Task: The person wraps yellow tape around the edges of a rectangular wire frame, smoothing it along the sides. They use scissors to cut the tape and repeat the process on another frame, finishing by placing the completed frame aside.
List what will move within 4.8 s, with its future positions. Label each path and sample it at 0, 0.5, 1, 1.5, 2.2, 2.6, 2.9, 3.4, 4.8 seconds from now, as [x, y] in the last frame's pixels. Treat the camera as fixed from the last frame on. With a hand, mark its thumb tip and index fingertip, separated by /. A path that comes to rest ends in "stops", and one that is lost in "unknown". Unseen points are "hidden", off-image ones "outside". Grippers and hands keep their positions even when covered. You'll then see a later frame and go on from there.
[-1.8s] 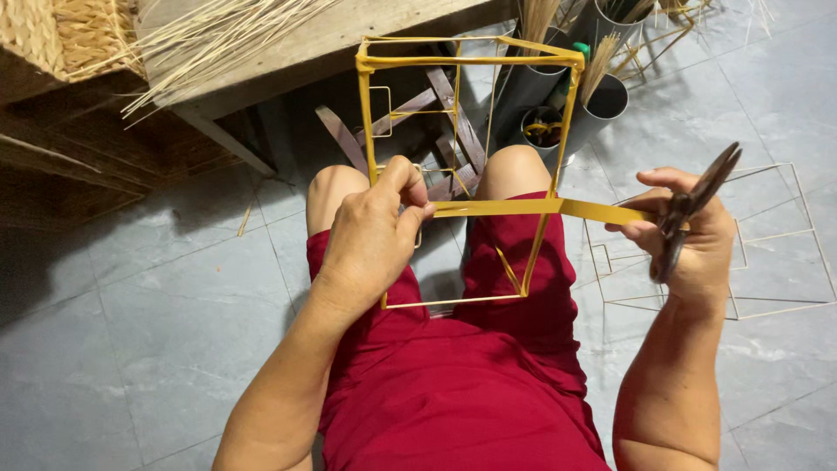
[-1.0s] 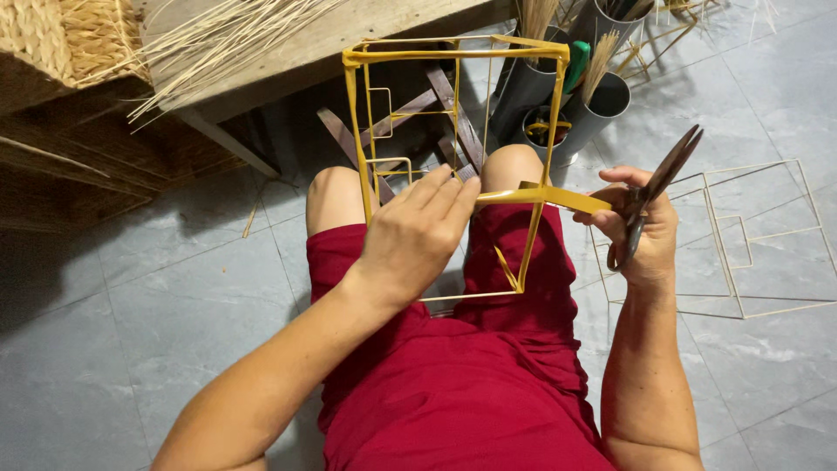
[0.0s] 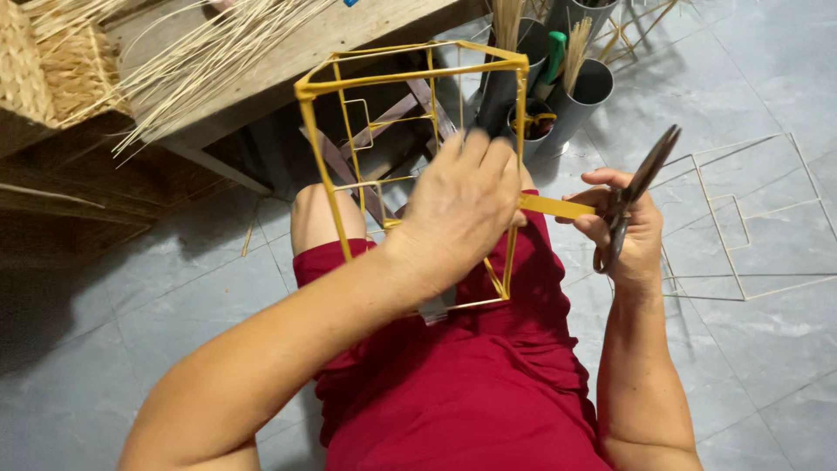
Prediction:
yellow-taped wire frame: [416, 177] [418, 173] [413, 163] [413, 167] [416, 177] [413, 185] [388, 154] [375, 126] [375, 126]
roll of yellow tape: [552, 207] [576, 199] [578, 182] [579, 189] [303, 55] [137, 270] [187, 285] [250, 325] [387, 237]
large metal scissors: [633, 196] [623, 193] [593, 324] [546, 268] [537, 184] [522, 267] [534, 222] [553, 211] [498, 186]
left hand: [513, 209]/[496, 184] [554, 184]/[551, 177] [534, 187]/[553, 169] [532, 188]/[551, 169] [339, 167]/[314, 124] [197, 313]/[171, 304] [233, 333]/[212, 319] [270, 400]/[257, 364] [316, 240]/[322, 224]
right hand: [576, 218]/[593, 176] [568, 212]/[599, 159] [581, 328]/[560, 289] [529, 284]/[518, 276] [497, 203]/[512, 190] [485, 276]/[500, 233] [478, 243]/[483, 199] [516, 169]/[545, 134] [451, 252]/[439, 181]

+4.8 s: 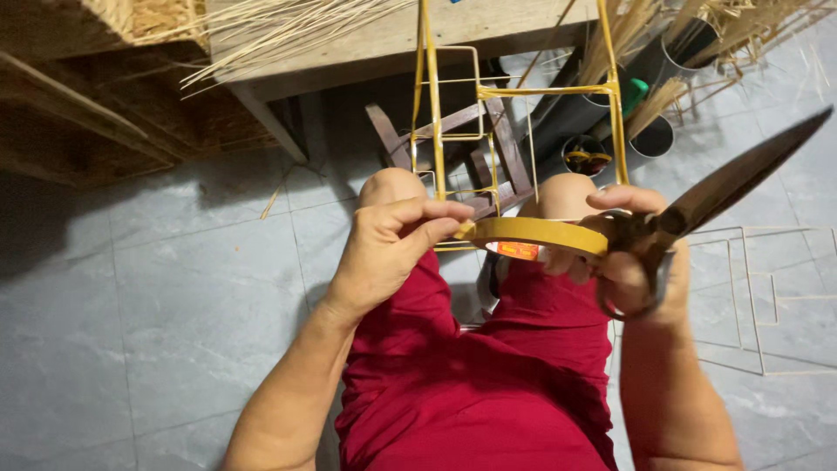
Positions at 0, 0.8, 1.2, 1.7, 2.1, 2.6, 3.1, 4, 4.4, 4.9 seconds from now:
yellow-taped wire frame: [517, 111] [518, 108] [527, 102] [524, 105] [520, 106] [515, 104] [520, 107] [591, 113] [563, 108] [530, 117]
roll of yellow tape: [539, 238] [674, 213] [631, 204] [625, 209] [646, 215] [680, 221] [716, 200] [711, 10] [338, 124] [262, 207]
large metal scissors: [693, 216] [783, 229] [723, 205] [721, 205] [732, 213] [767, 217] [635, 331] [740, 261] [687, 222] [631, 232]
left hand: [453, 223]/[463, 210] [454, 205]/[469, 196] [489, 219]/[516, 189] [525, 235]/[553, 205] [615, 212]/[621, 202] [640, 214]/[649, 210] [649, 203]/[676, 194] [713, 40]/outside [366, 199]/[343, 172] [305, 259]/[272, 241]
right hand: [620, 268]/[608, 196] [698, 235]/[740, 196] [652, 213]/[686, 176] [652, 217]/[680, 175] [663, 221]/[693, 183] [684, 228]/[737, 191] [615, 349]/[601, 303] [674, 240]/[702, 230] [626, 205]/[644, 191] [585, 224]/[597, 200]

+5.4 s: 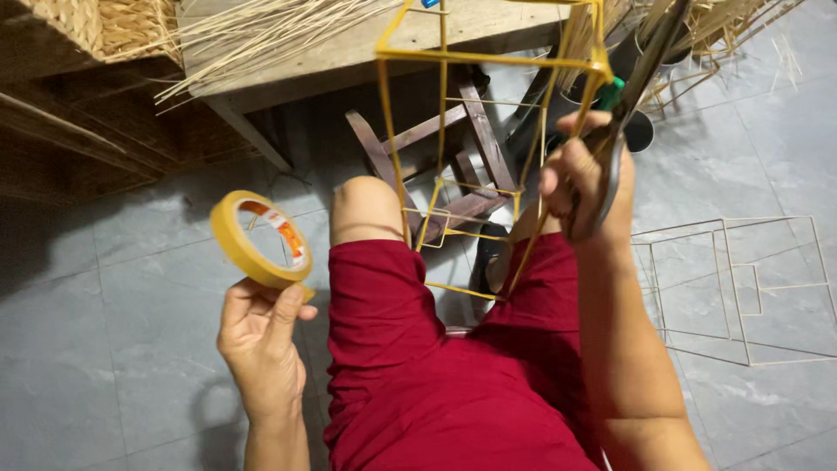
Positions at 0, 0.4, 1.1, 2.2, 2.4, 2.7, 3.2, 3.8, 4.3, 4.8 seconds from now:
yellow-taped wire frame: [487, 144] [499, 142] [490, 139] [506, 125] [508, 122] [512, 122] [518, 136] [516, 139] [515, 135] [528, 131]
roll of yellow tape: [262, 239] [360, 249] [338, 260] [483, 222] [484, 204] [490, 200] [598, 234] [605, 199] [592, 198] [592, 202]
large metal scissors: [630, 111] [626, 107] [608, 45] [576, 225] [568, 210] [573, 198] [670, 227] [661, 214] [647, 205] [647, 203]
left hand: [296, 289]/[275, 276] [359, 298]/[353, 275] [337, 299]/[334, 278] [394, 195]/[393, 182] [399, 173]/[398, 159] [423, 172]/[413, 160] [435, 170]/[425, 161] [437, 172]/[425, 165] [478, 181]/[501, 155] [562, 196]/[561, 182]
right hand: [573, 138]/[569, 121] [576, 117]/[576, 109] [566, 71]/[555, 60] [520, 246]/[526, 207] [516, 230]/[524, 192] [522, 219]/[529, 181] [618, 251]/[620, 199] [616, 217]/[639, 185] [601, 215]/[621, 182] [604, 216]/[617, 189]

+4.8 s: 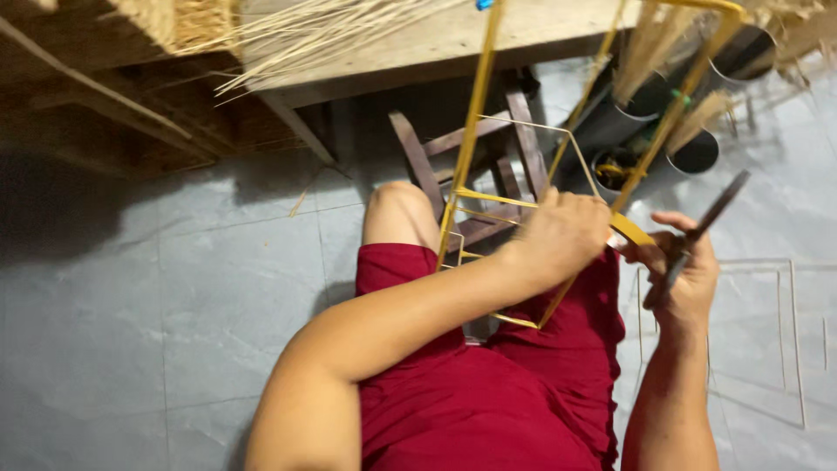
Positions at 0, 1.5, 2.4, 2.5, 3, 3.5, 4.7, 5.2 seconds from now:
yellow-taped wire frame: [562, 157] [559, 198] [531, 194] [533, 196] [530, 198] [529, 193] [534, 187] [529, 212]
roll of yellow tape: [630, 232] [478, 241] [717, 252] [709, 247] [674, 246] [646, 254] [680, 245] [678, 278]
large metal scissors: [693, 241] [539, 237] [818, 252] [811, 249] [773, 259] [728, 281] [783, 232] [789, 260]
left hand: [596, 225]/[596, 210] [428, 234]/[435, 225] [428, 212]/[427, 216] [428, 214]/[417, 210] [438, 228]/[432, 224] [488, 223]/[494, 197] [658, 235]/[664, 229] [675, 301]/[647, 289]
right hand: [642, 249]/[661, 221] [497, 260]/[512, 206] [731, 266]/[781, 224] [728, 261]/[771, 220] [703, 254]/[737, 234] [672, 272]/[696, 252] [722, 236]/[740, 212] [723, 288]/[731, 245]

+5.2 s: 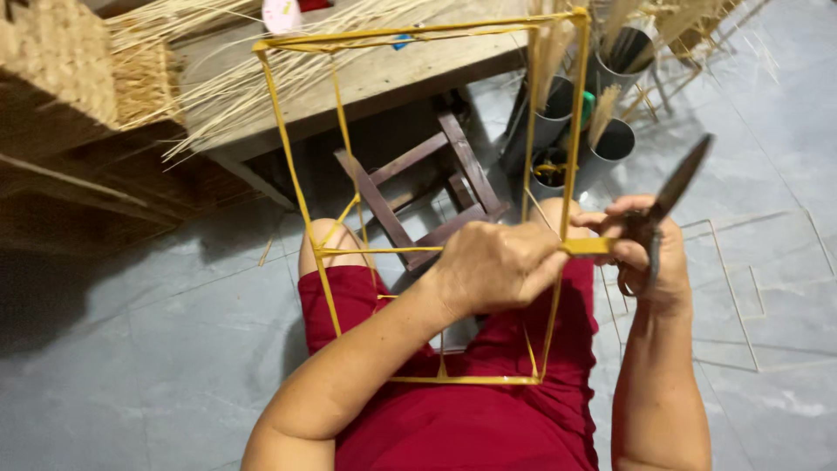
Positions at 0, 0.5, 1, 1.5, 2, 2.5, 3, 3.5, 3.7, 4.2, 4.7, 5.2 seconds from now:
yellow-taped wire frame: [432, 209] [429, 252] [428, 242] [435, 222] [415, 230] [419, 227] [415, 224] [394, 235] [397, 242] [392, 244] [423, 233] [404, 237]
roll of yellow tape: [582, 246] [554, 282] [449, 269] [420, 265] [407, 282] [559, 236] [547, 230] [512, 236] [503, 239] [496, 253] [510, 252] [489, 259]
large metal scissors: [660, 212] [617, 230] [496, 245] [443, 225] [477, 231] [631, 214] [592, 212] [581, 238] [572, 251] [546, 267] [566, 263] [563, 260]
left hand: [563, 261]/[543, 257] [506, 310]/[498, 296] [391, 280]/[395, 269] [383, 255]/[386, 258] [357, 284]/[361, 274] [357, 272]/[360, 268] [354, 277]/[356, 271] [347, 294]/[335, 279] [347, 282]/[339, 282] [451, 265]/[445, 255] [493, 244]/[488, 235] [476, 244]/[461, 235]
right hand: [617, 247]/[617, 209] [574, 270]/[574, 238] [458, 273]/[463, 222] [418, 269]/[429, 219] [448, 291]/[431, 223] [586, 247]/[602, 196] [552, 237]/[570, 191] [544, 241]/[555, 220] [536, 252]/[550, 235] [503, 277]/[522, 262] [524, 278]/[541, 256] [524, 265]/[535, 241]

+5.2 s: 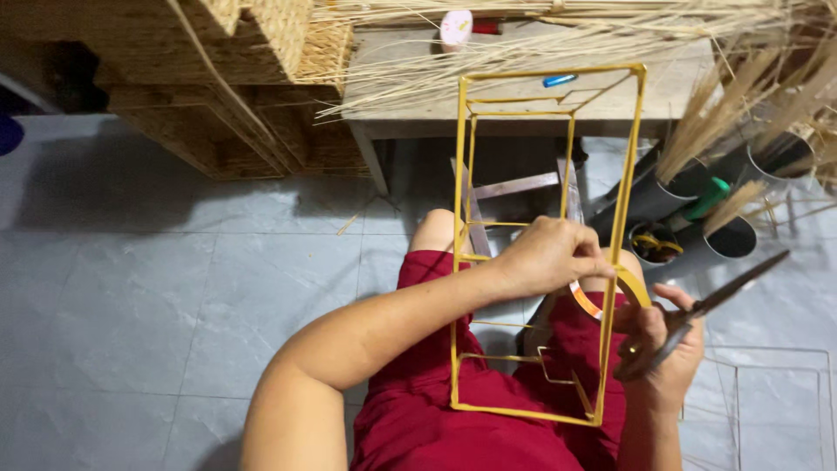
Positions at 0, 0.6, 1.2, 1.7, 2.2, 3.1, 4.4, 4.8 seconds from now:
yellow-taped wire frame: [543, 242] [527, 229] [518, 229] [519, 230] [515, 229] [524, 219] [445, 215] [410, 211]
roll of yellow tape: [609, 292] [646, 284] [658, 271] [666, 276] [749, 228] [377, 222] [316, 275] [223, 316]
large metal scissors: [693, 317] [737, 296] [696, 366] [623, 345] [635, 333] [627, 230] [659, 283] [349, 143]
left hand: [615, 270]/[597, 259] [632, 262]/[645, 267] [604, 262]/[627, 261] [610, 263]/[633, 261] [683, 249]/[700, 227] [389, 263]/[382, 245] [340, 292]/[339, 284] [251, 324]/[240, 313]
right hand: [650, 308]/[664, 291] [674, 299]/[708, 271] [653, 379]/[664, 331] [597, 358]/[597, 310] [606, 322]/[607, 312] [589, 230]/[617, 210] [605, 268]/[619, 259] [379, 156]/[359, 131]

